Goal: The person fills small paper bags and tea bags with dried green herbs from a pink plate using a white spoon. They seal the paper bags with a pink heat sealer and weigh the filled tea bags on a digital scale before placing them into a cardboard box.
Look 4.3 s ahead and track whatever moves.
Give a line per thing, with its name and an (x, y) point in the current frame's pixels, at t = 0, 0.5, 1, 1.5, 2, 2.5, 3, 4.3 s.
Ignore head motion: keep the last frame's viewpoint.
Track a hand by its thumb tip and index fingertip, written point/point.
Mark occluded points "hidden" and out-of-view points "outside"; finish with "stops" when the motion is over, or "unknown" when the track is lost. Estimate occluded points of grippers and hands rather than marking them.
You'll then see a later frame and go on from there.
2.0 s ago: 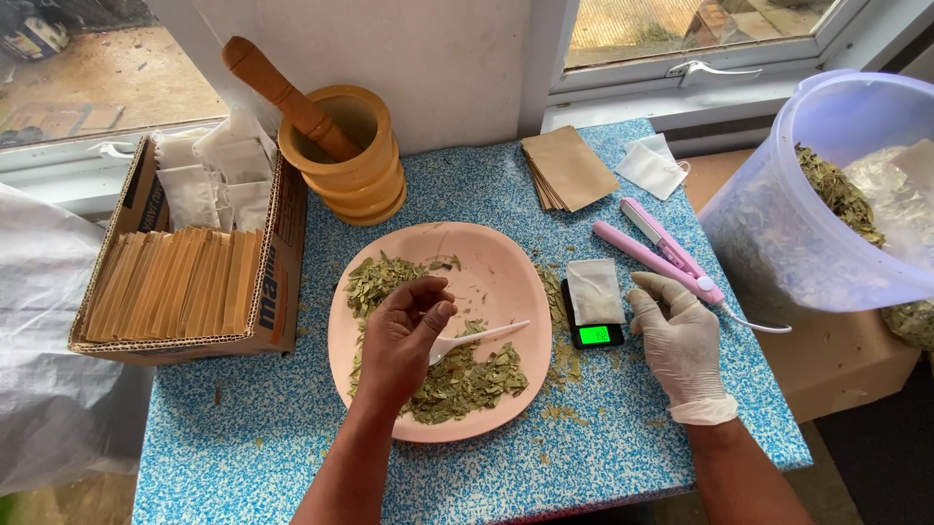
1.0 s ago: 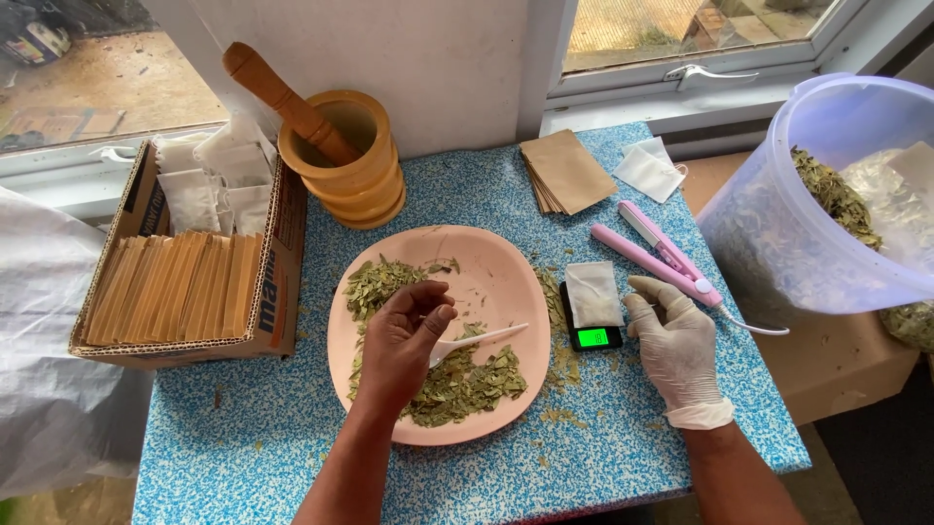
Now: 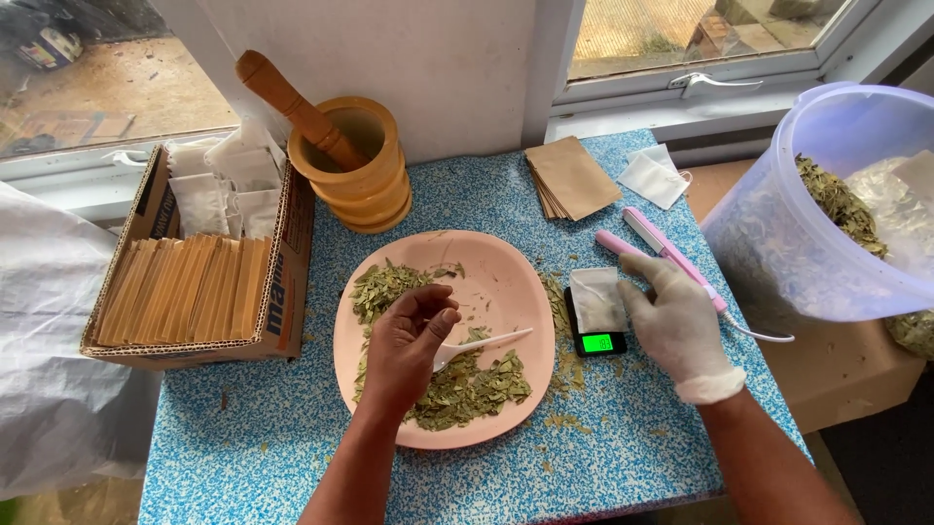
white tea bag: (598, 299) (595, 307) (445, 306) (369, 289) (367, 289) (394, 297) (420, 306) (433, 299)
white plastic spoon: (479, 344) (479, 344) (479, 344) (479, 344) (471, 346) (490, 263) (482, 283) (486, 286)
left hand: (452, 312)/(450, 292) (436, 306)/(435, 285) (428, 348)/(426, 281) (363, 295)/(367, 283) (354, 292)/(362, 287) (377, 298)/(375, 311) (404, 307)/(406, 300) (407, 315)/(408, 287)
right hand: (624, 278)/(620, 254) (605, 272)/(588, 253) (462, 283)/(448, 250) (456, 344)/(452, 326) (466, 348)/(466, 336) (492, 282)/(494, 259) (477, 289)/(475, 273) (481, 292)/(474, 278)

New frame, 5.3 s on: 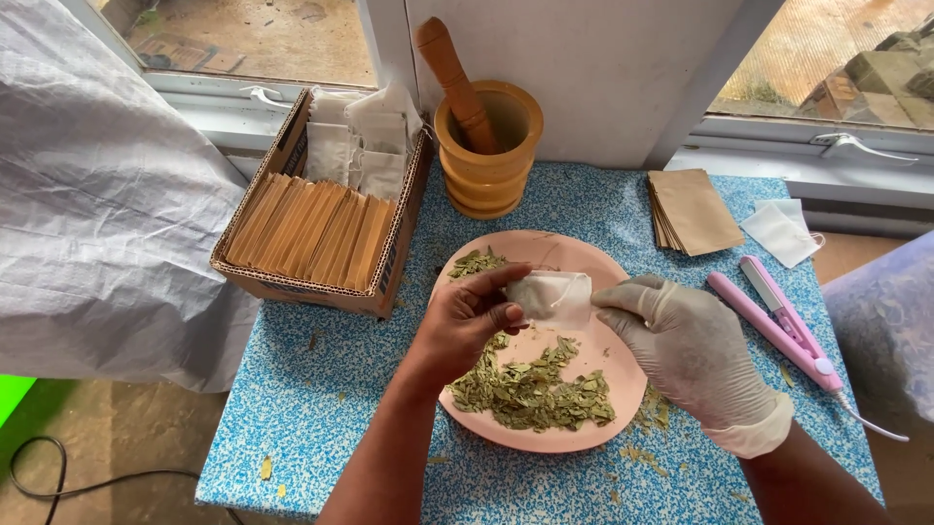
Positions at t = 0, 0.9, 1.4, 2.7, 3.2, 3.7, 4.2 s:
white tea bag: (549, 299) (549, 298) (546, 295) (545, 300) (535, 294) (531, 293) (533, 315)
left hand: (521, 311)/(525, 268) (522, 310)/(525, 267) (519, 309)/(526, 273) (518, 307)/(525, 270) (511, 302)/(518, 264) (505, 299)/(510, 262) (544, 350)/(542, 274)

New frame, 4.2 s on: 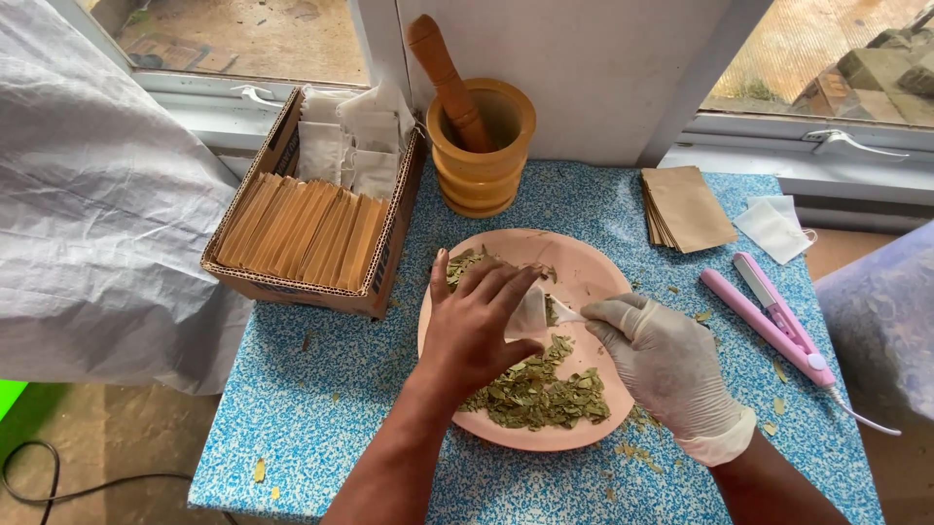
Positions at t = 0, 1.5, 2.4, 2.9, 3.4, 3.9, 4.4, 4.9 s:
white tea bag: (527, 314) (501, 289) (555, 287) (547, 298) (550, 308) (548, 305) (532, 312) (535, 317)
white plastic spoon: (574, 315) (553, 362) stops
left hand: (538, 349)/(536, 272) (492, 308)/(478, 224) (520, 291)/(527, 268) (533, 300)/(519, 280) (534, 298)/(522, 279) (531, 298)/(525, 290) (550, 316)/(514, 251) (523, 306)/(520, 264)
right hand: (591, 323)/(583, 310) (508, 334)/(513, 300) (566, 294)/(562, 285) (551, 305)/(554, 295) (554, 297)/(553, 287) (554, 294)/(553, 284) (539, 307)/(541, 286) (536, 306)/(539, 292)

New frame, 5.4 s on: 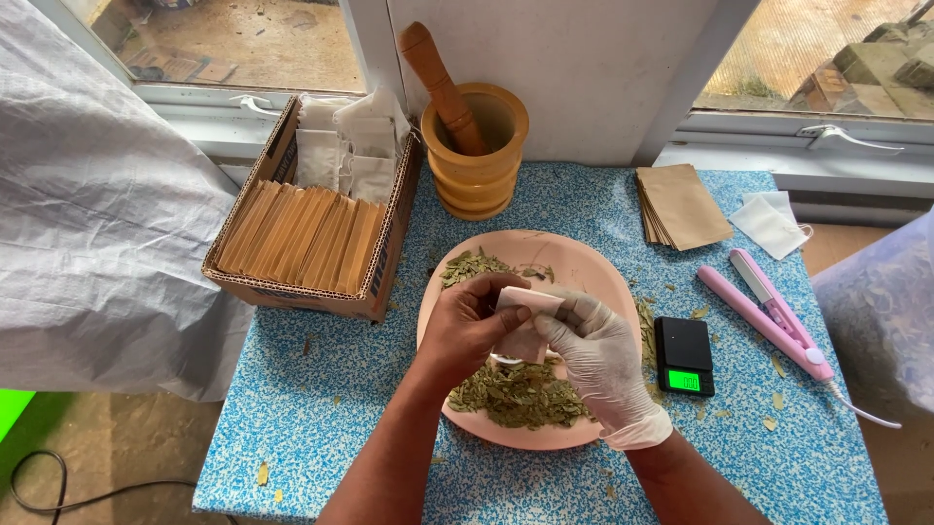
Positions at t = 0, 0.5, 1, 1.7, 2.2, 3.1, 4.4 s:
white tea bag: (525, 321) (528, 315) (532, 314) (530, 319) (530, 322) (530, 314) (706, 334)
left hand: (537, 315)/(533, 284) (537, 308)/(532, 284) (530, 302)/(529, 278) (525, 295)/(520, 276) (508, 281)/(511, 269) (524, 295)/(520, 292) (704, 321)/(689, 309)
right hand: (530, 313)/(531, 296) (517, 315)/(529, 274) (520, 316)/(535, 268) (518, 316)/(538, 266) (520, 322)/(537, 272) (628, 330)/(644, 284) (716, 335)/(726, 302)

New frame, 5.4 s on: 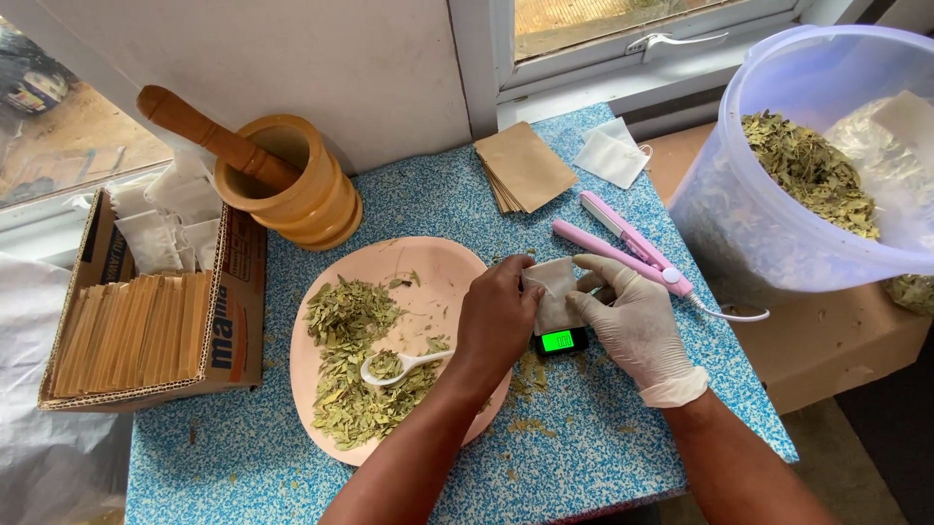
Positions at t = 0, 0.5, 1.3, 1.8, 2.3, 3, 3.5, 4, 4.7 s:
left hand: (541, 285)/(532, 259) (517, 286)/(502, 252) (476, 291)/(462, 265) (477, 291)/(462, 265) (478, 292)/(463, 264) (479, 292)/(463, 264) (477, 292)/(463, 264) (477, 292)/(463, 264) (452, 294)/(437, 266)
right hand: (565, 295)/(573, 261) (588, 275)/(590, 255) (591, 277)/(592, 255) (592, 276)/(593, 257) (594, 278)/(594, 257) (590, 275)/(590, 255) (591, 278)/(593, 256) (589, 276)/(590, 255) (553, 266)/(551, 237)

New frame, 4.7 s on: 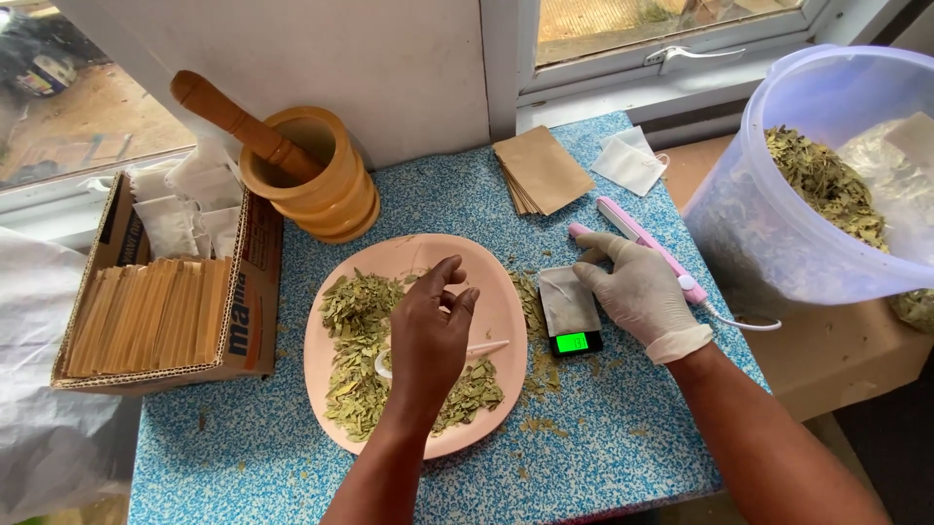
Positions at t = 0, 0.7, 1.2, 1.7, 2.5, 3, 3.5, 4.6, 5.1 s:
white tea bag: (568, 300) (481, 329) (379, 324) (358, 316) (383, 313) (386, 324) (401, 314) (377, 296) (418, 308)
white plastic spoon: (470, 350) (470, 350) (470, 350) (449, 349) (449, 282) (444, 300) (449, 299) (443, 356) (440, 359)
left hand: (472, 290)/(458, 263) (486, 344)/(469, 294) (370, 326)/(369, 313) (342, 317)/(349, 321) (364, 319)/(365, 322) (369, 325)/(372, 303) (386, 343)/(373, 297) (367, 323)/(351, 296) (430, 329)/(415, 300)
right hand: (570, 268)/(569, 240) (490, 304)/(483, 262) (449, 349)/(445, 331) (438, 361)/(439, 348) (434, 293)/(420, 292) (420, 307)/(424, 318) (436, 309)/(429, 306) (455, 354)/(456, 341) (444, 322)/(447, 279)

